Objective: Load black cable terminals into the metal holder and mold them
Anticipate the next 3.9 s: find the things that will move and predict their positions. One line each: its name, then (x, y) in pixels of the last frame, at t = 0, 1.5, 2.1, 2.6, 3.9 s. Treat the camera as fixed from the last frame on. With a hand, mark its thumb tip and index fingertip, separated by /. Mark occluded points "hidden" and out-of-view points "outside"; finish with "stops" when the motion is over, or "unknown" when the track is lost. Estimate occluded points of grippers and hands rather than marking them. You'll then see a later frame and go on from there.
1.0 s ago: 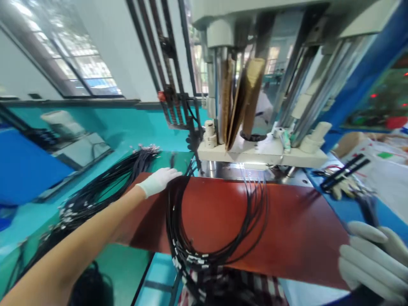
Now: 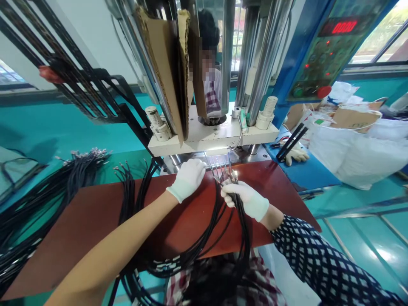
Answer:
bundle of black cables with metal terminals: (188, 297) (184, 292) (180, 288) (180, 289) (179, 285)
left hand: (208, 168)/(209, 166) (208, 187)/(211, 201) (210, 191)/(210, 206) (209, 193)/(210, 208) (206, 191)/(208, 204)
right hand: (222, 189)/(223, 189) (209, 212)/(212, 218) (221, 210)/(217, 211) (215, 214)/(215, 217) (219, 199)/(221, 200)

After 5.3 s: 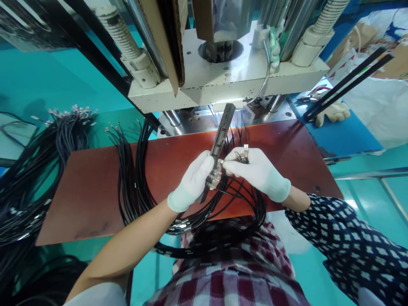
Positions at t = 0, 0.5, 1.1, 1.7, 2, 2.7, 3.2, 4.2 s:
long metal terminal holder bar: (217, 151) (220, 153) (218, 157) (206, 144) (208, 149) (221, 161) (223, 161) (221, 166)
left hand: (212, 157)/(216, 169) (219, 163)/(212, 171) (218, 159)/(213, 173) (200, 152)/(209, 159) (205, 154)/(211, 163) (219, 164)/(217, 177) (222, 166)/(216, 176) (221, 168)/(217, 180)
right hand: (225, 164)/(230, 171) (223, 166)/(230, 171) (248, 155)/(239, 157) (246, 199)/(253, 202) (258, 158)/(248, 157) (230, 164)/(235, 169) (236, 155)/(234, 166) (238, 164)/(244, 171)

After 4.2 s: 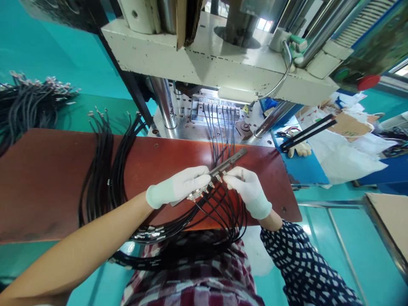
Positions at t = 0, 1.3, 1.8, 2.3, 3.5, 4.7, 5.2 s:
right hand: (225, 177)/(229, 184) (239, 191)/(238, 188) (232, 174)/(233, 181) (230, 174)/(230, 180) (236, 169)/(234, 179) (238, 173)/(237, 177) (222, 185)/(224, 185)

